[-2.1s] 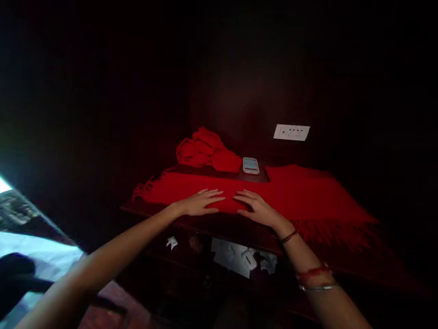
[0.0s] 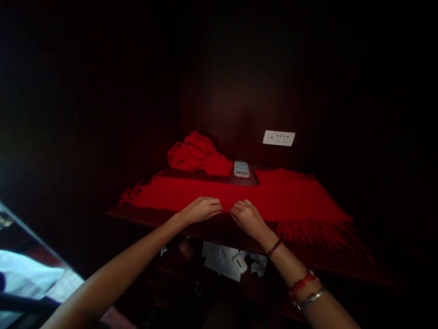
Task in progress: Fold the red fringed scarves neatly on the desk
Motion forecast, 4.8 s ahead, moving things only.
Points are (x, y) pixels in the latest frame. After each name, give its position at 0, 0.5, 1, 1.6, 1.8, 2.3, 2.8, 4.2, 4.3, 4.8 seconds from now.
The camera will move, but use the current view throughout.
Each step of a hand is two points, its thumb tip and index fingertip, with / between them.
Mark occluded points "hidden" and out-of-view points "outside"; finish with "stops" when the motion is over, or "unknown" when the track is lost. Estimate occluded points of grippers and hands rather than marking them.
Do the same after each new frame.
left hand: (221, 212)/(221, 211) (221, 213)/(221, 213) (222, 215)/(222, 214) (218, 216)/(224, 215) (218, 217)/(223, 218) (219, 212)/(223, 212) (221, 212)/(221, 214) (220, 195)/(220, 188) (217, 193)/(215, 186) (207, 189)/(203, 182)
right hand: (231, 213)/(231, 215) (232, 214)/(233, 217) (233, 216)/(232, 214) (234, 218)/(227, 214) (230, 219)/(226, 218) (230, 215)/(227, 214) (229, 214)/(229, 216) (226, 205)/(230, 194) (227, 207)/(232, 196) (217, 193)/(219, 186)

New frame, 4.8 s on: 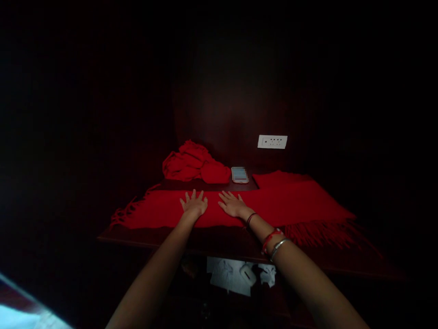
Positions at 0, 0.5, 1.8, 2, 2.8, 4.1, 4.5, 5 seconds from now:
left hand: (207, 198)/(202, 191) (206, 197)/(201, 190) (207, 218)/(217, 216) (212, 220)/(213, 219) (207, 219)/(209, 221) (187, 221)/(188, 222) (183, 223)/(186, 224) (179, 218)/(189, 214)
right hand: (218, 202)/(219, 193) (238, 196)/(244, 187) (228, 227)/(224, 214) (224, 222)/(222, 219) (225, 223)/(224, 224) (209, 222)/(210, 224) (210, 224)/(212, 225) (207, 222)/(206, 219)

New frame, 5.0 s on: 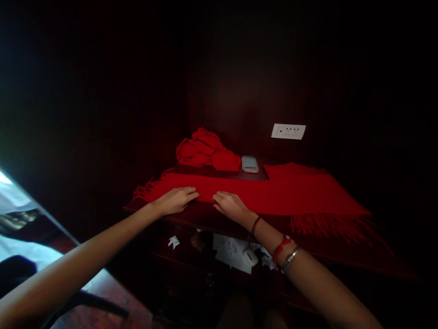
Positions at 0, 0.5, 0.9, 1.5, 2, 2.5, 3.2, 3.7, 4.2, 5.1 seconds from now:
left hand: (190, 199)/(199, 197) (188, 204)/(193, 202) (192, 205)/(193, 204) (196, 199)/(204, 193) (204, 200)/(211, 191) unknown
right hand: (215, 205)/(215, 203) (211, 206)/(213, 207) (214, 207)/(214, 208) (211, 210)/(212, 211) (221, 194)/(221, 189) (227, 202)/(231, 192) (245, 206)/(246, 195) (235, 196)/(235, 184) (273, 191)/(273, 183) (263, 204)/(261, 194)

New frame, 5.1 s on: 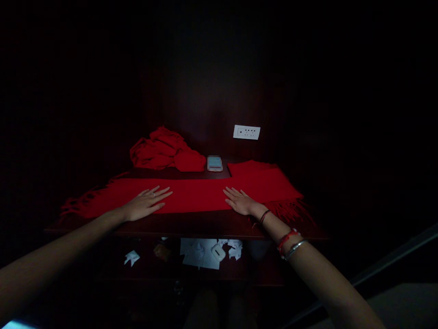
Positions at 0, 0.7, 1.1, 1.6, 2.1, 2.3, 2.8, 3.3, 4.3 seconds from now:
long red fringed scarf: (195, 196) (195, 196) (195, 196) (195, 196) (199, 191) (200, 192) stops
left hand: (164, 205)/(171, 193) (164, 205)/(171, 193) (165, 204)/(171, 193) (181, 212)/(188, 206) (183, 206)/(188, 205) (192, 208)/(189, 208) stops
right hand: (225, 201)/(223, 191) (210, 204)/(206, 194) (195, 210)/(191, 196) (203, 212)/(198, 210) (200, 212)/(199, 207) (200, 209)/(200, 208) (201, 209)/(202, 210) (199, 210)/(200, 208) (198, 209)/(199, 210)

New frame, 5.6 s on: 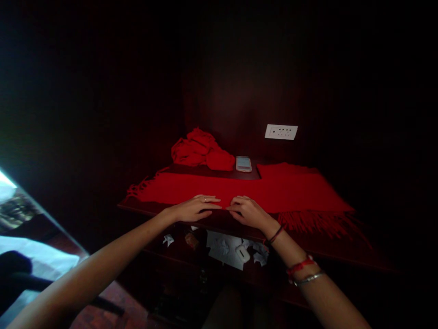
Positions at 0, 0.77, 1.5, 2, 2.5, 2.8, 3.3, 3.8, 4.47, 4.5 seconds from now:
left hand: (212, 213)/(224, 209) (221, 196)/(224, 187) (224, 203)/(220, 187) (224, 203)/(219, 187) unknown
right hand: (231, 212)/(225, 210) (232, 211)/(226, 201) (223, 195)/(227, 187) (220, 187)/(223, 180) (235, 188)/(239, 181) (243, 203)/(245, 193) (228, 204)/(232, 191) (254, 208)/(254, 197) (249, 212)/(244, 194) (247, 212)/(241, 196)

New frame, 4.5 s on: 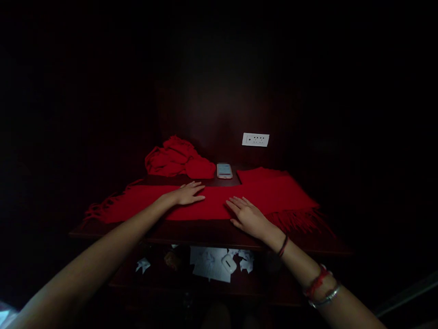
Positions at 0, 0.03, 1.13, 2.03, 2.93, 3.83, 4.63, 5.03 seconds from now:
long red fringed scarf: (209, 203) (209, 203) (203, 200) (205, 199) (207, 200) (216, 197) (264, 195) (270, 198)
left hand: (206, 198)/(205, 187) (207, 196)/(206, 186) (207, 187)/(207, 187) (203, 219)/(210, 214) (216, 190)/(214, 186) (230, 183)/(232, 181) (285, 162)/(287, 161) (288, 169)/(290, 168)
right hand: (233, 219)/(227, 202) (231, 220)/(224, 204) (214, 216)/(212, 216) (224, 219)/(224, 219) (224, 214)/(221, 213) (239, 212)/(236, 210) (320, 191)/(307, 181) (327, 197)/(315, 189)

